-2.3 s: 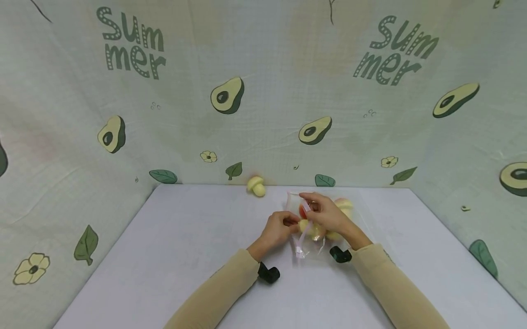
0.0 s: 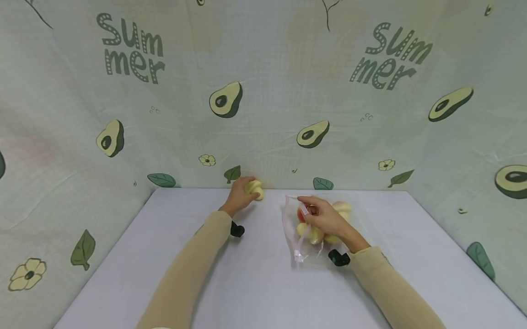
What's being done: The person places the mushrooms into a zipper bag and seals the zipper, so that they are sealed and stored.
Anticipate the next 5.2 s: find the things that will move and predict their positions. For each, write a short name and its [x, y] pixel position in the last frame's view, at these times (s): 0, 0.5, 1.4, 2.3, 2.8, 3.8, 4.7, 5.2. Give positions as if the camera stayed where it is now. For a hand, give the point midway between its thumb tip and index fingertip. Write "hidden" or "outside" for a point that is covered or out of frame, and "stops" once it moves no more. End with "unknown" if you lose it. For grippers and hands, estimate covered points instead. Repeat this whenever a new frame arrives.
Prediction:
yellow toy mushroom with red-tipped cap: [255, 189] [258, 191] [263, 198] [263, 205] [266, 212] [270, 218] [280, 223] [284, 224]
left hand: [257, 187] [260, 191] [264, 198] [264, 207] [267, 214] [273, 221] [282, 225] [286, 227]

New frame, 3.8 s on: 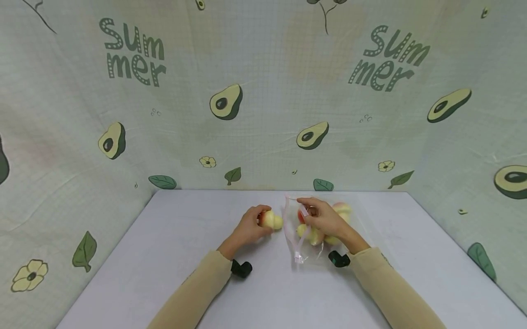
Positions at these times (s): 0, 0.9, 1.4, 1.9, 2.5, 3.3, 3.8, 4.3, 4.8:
yellow toy mushroom with red-tipped cap: [270, 219] [280, 223] [284, 225] [286, 226] [285, 224] [290, 230] [292, 230] [296, 232] [300, 232]
left hand: [273, 222] [282, 226] [286, 228] [288, 229] [287, 227] [292, 233] [293, 230] [293, 231] [296, 234]

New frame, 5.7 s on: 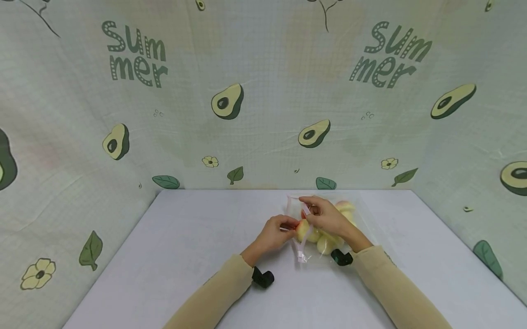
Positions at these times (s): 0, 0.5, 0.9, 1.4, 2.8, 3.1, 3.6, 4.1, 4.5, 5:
left hand: [300, 232] [300, 231] [301, 231] [296, 230] [297, 248] [297, 248] [300, 252] [305, 258] [305, 259] [304, 255]
right hand: [306, 210] [306, 210] [305, 210] [306, 210] [307, 206] [307, 206] [302, 208] [310, 214] [314, 227] [317, 248]

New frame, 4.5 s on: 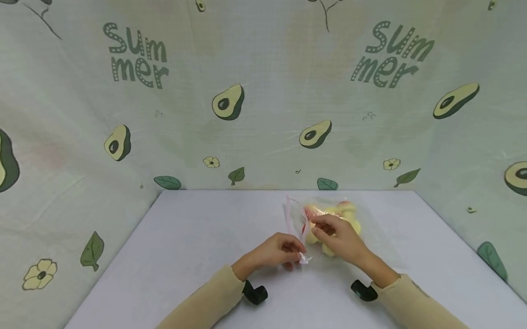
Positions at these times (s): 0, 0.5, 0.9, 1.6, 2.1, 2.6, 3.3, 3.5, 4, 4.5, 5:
left hand: [305, 260] [305, 256] [305, 253] [305, 251] [306, 253] [308, 255] [310, 255] [310, 253] [310, 249] [312, 238] [310, 236]
right hand: [315, 228] [318, 249] [311, 265] [306, 262] [306, 261] [308, 261] [312, 261] [312, 260] [313, 259] [313, 249] [310, 256]

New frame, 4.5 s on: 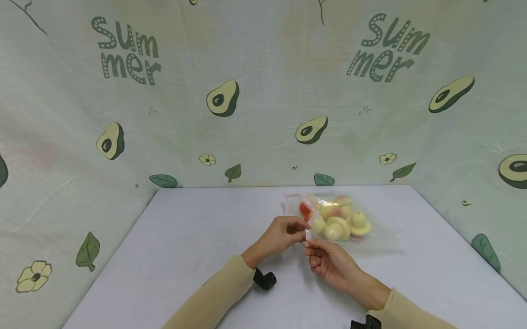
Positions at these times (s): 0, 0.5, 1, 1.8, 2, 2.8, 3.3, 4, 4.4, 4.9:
left hand: [309, 235] [308, 232] [310, 234] [314, 238] [313, 238] [308, 233] [306, 228] [303, 222] [299, 216] [292, 210]

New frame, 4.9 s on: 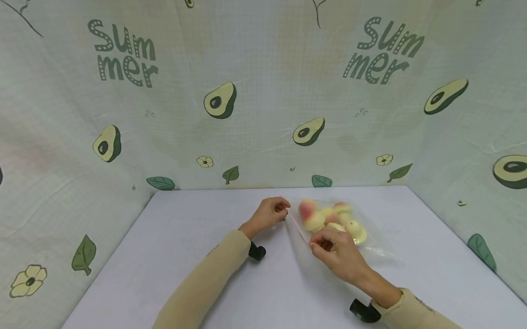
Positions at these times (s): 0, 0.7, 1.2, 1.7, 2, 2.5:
left hand: [289, 212] [289, 209] [286, 206] [282, 204] stops

